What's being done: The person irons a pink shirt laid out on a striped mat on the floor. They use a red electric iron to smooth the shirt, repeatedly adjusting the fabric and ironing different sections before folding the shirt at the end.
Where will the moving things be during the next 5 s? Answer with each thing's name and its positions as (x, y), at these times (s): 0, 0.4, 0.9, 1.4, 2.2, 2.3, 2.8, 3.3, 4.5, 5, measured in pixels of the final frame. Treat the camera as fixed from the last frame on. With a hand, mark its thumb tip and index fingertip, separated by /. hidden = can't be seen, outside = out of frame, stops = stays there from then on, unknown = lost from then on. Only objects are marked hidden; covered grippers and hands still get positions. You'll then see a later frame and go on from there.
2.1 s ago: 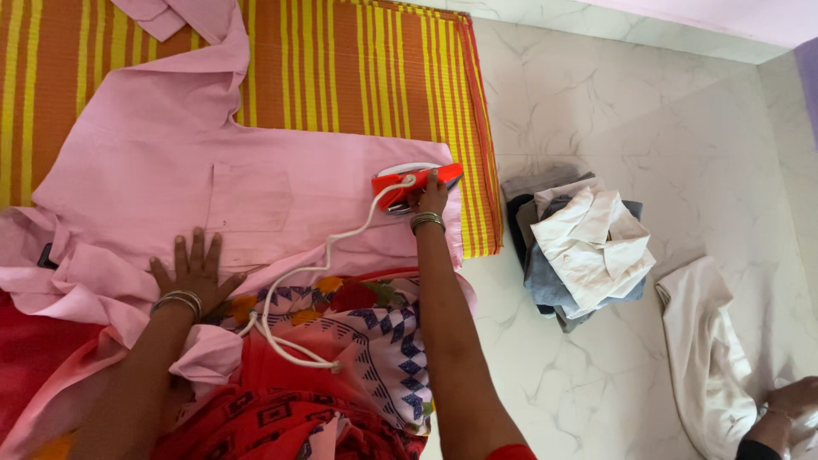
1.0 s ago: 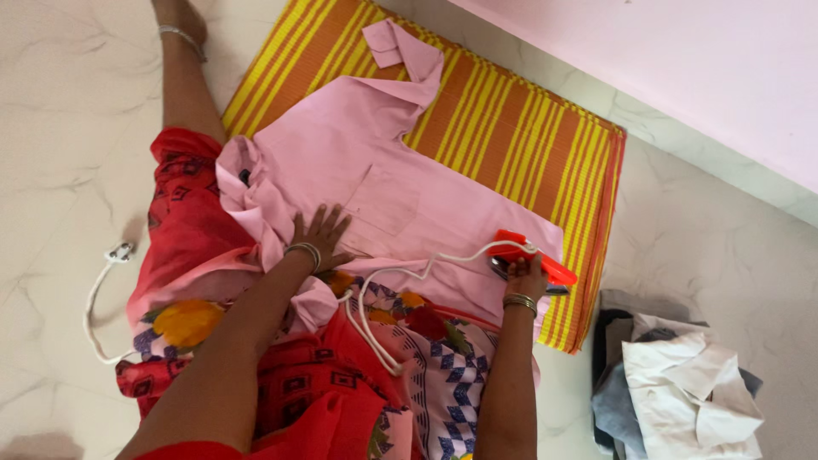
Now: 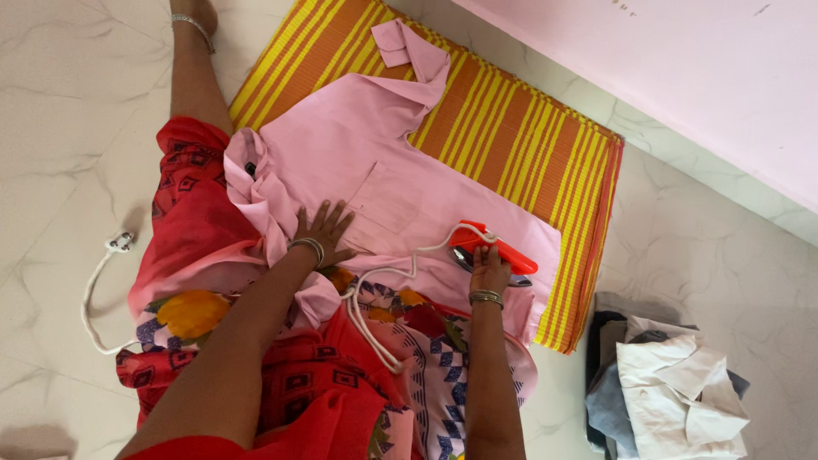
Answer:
red electric iron: (491, 253) (502, 256) (504, 261) (523, 267) (542, 291) (549, 295) (569, 331) (564, 314) stops
white power cord: (358, 307) (358, 307) (358, 307) (358, 307) (358, 307) (358, 307) (358, 307) (358, 307) (413, 339) (514, 438)
left hand: (353, 253)/(351, 212) (354, 254)/(352, 213) (350, 256)/(347, 214) (347, 252)/(346, 211) (346, 252)/(345, 211) (345, 252)/(345, 211) (348, 251)/(347, 210) (350, 250)/(349, 209) (367, 244)/(370, 219) (395, 395)/(386, 385)
right hand: (496, 246)/(498, 245) (506, 248)/(509, 249) (510, 254)/(513, 256) (527, 259)/(529, 260) (572, 278)/(564, 276) (580, 285)/(571, 282) (572, 327)/(578, 316) (577, 325)/(596, 305) (359, 348)/(360, 333) outside

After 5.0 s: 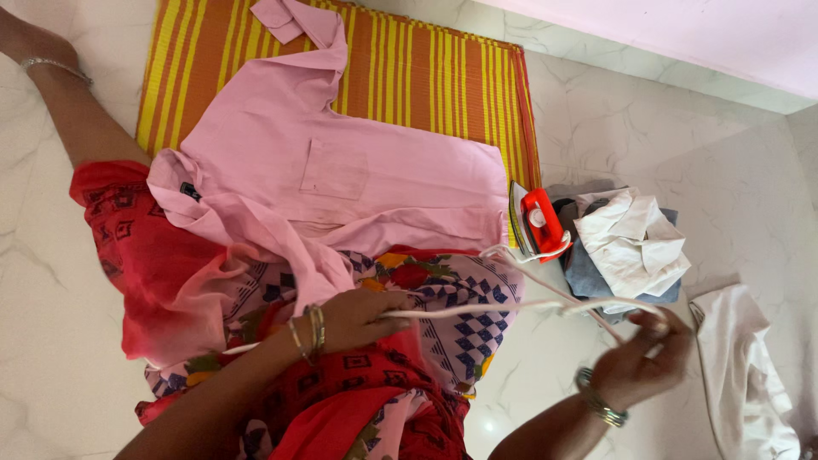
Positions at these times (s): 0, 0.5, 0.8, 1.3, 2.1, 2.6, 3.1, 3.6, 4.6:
pink shirt: (317, 176) (317, 176) (317, 176) (317, 176) (312, 175) (310, 176) (302, 180) (300, 179) (314, 175)
white power cord: (511, 308) (542, 347) (492, 429) (394, 350) (394, 350) (394, 350) (394, 350) (394, 350) (290, 305)
left hand: (408, 326)/(397, 324) (355, 367)/(361, 344) (384, 373)/(389, 366) (302, 330)/(300, 279) (203, 232)/(205, 216) (250, 279)/(244, 253) (258, 317)/(264, 311) (270, 352)/(259, 299) (242, 159)/(240, 149)
right hand: (667, 316)/(645, 318) (717, 367)/(710, 360) (752, 404)/(758, 397) (507, 332)/(522, 327) (429, 232)/(432, 210) (464, 206)/(465, 205) (298, 260)/(299, 231) (310, 286)/(304, 274) (301, 313)/(298, 287)

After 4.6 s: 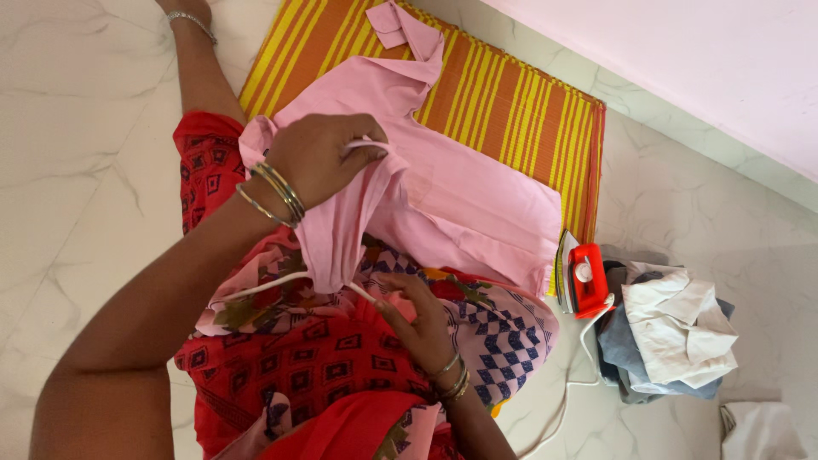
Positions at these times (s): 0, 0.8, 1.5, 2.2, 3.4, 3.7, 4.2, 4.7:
pink shirt: (409, 179) (397, 169) (399, 166) (390, 206) (458, 207) (467, 137) (440, 162) (439, 165)
white power cord: (364, 295) (433, 373) stops
left hand: (380, 151)/(379, 141) (341, 183)/(324, 158) (265, 160)/(259, 155) (289, 147)/(273, 139) outside outside (335, 249)/(320, 207) (335, 191)/(334, 190)
right hand: (377, 306)/(379, 280) (478, 258)/(483, 242) (537, 263)/(538, 261) (752, 436)/(813, 438) (672, 188)/(722, 180) (592, 129)/(646, 117) (518, 258)/(541, 243) (513, 277)/(520, 273)

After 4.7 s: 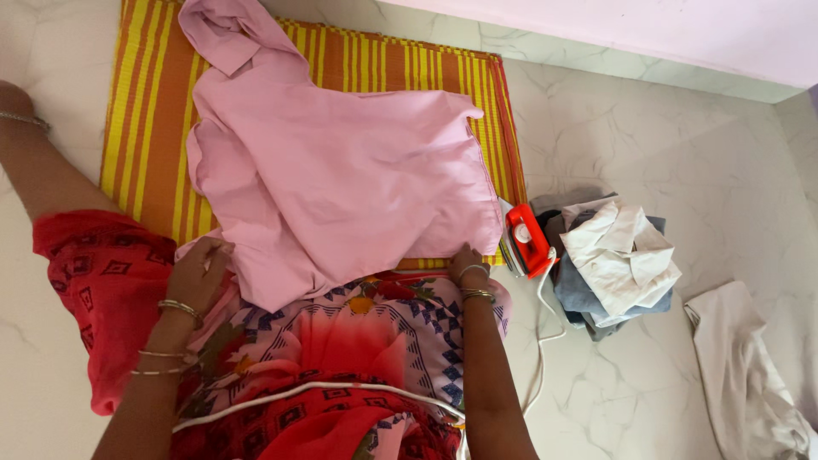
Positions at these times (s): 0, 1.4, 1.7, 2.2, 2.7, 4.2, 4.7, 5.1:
pink shirt: (335, 179) (327, 175) (327, 175) (332, 169) (324, 189) (301, 181) (303, 185) (298, 193)
left hand: (224, 250)/(226, 246) (198, 263)/(163, 235) (221, 270)/(216, 232) (164, 204)/(132, 235) (154, 453)/(155, 459) (292, 302)/(288, 265) (291, 284)/(291, 266) (251, 173)/(243, 154)
right hand: (451, 260)/(458, 252) (454, 242)/(472, 238) (453, 245)/(471, 240) (458, 244)/(475, 239) (462, 251)/(472, 253) (447, 274)/(460, 292) (458, 270)/(474, 280) (434, 202)/(438, 182)

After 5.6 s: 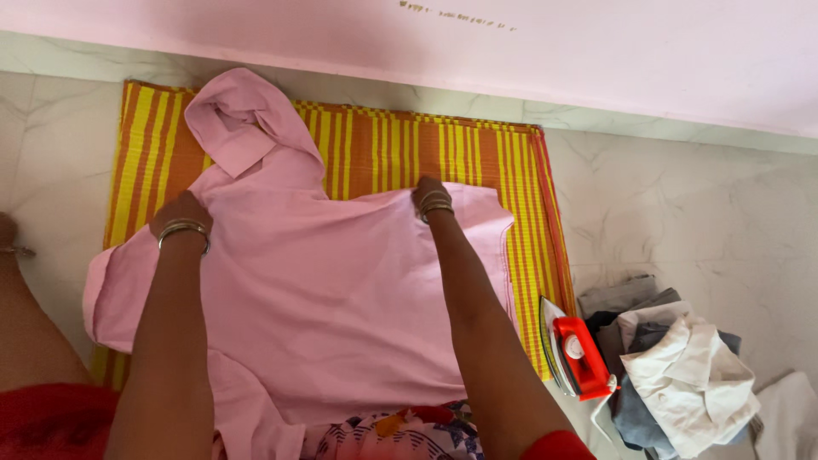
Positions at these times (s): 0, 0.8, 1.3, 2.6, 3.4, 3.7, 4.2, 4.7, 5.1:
pink shirt: (313, 294) (297, 250) (305, 278) (296, 271) (300, 283) stops
red electric iron: (575, 353) (575, 353) (575, 353) (541, 337) (438, 338) (438, 333) (466, 318) (497, 314) (505, 314)
left hand: (200, 202)/(179, 194) (279, 429)/(249, 373) outside/(258, 419) (192, 386)/(157, 373) (156, 405)/(149, 398) (215, 389)/(194, 357) (309, 423)/(291, 371) stops
right hand: (415, 190)/(425, 178) (498, 319)/(519, 312) (509, 340)/(518, 337) (549, 331)/(565, 309) (442, 327)/(455, 298) (444, 322)/(462, 296) (472, 301)/(495, 284) (504, 297)/(533, 287) (513, 301)/(540, 287)

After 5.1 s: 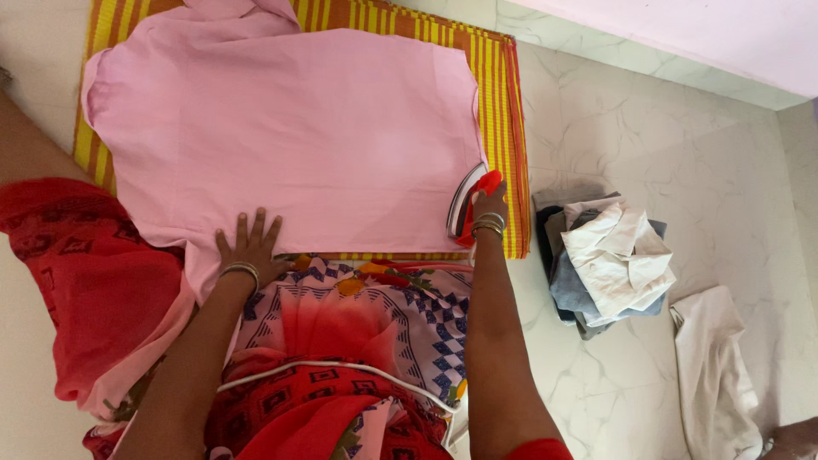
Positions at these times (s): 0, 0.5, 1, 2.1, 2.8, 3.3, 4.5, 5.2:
red electric iron: (473, 203) (480, 208) (487, 205) (428, 216) (420, 214) (375, 203) (355, 207) (371, 222)
left hand: (293, 264)/(277, 217) (292, 264)/(277, 218) (290, 263)/(276, 218) (290, 264)/(273, 218) (265, 284)/(254, 249) (261, 273)/(252, 251) (255, 275)/(249, 252) (259, 266)/(250, 250)
right hand: (481, 191)/(507, 182) (489, 198)/(512, 187) (496, 196)/(519, 183) (433, 205)/(448, 179) (431, 209)/(435, 187) (386, 197)/(385, 175) (367, 203)/(363, 178) (385, 219)/(378, 200)

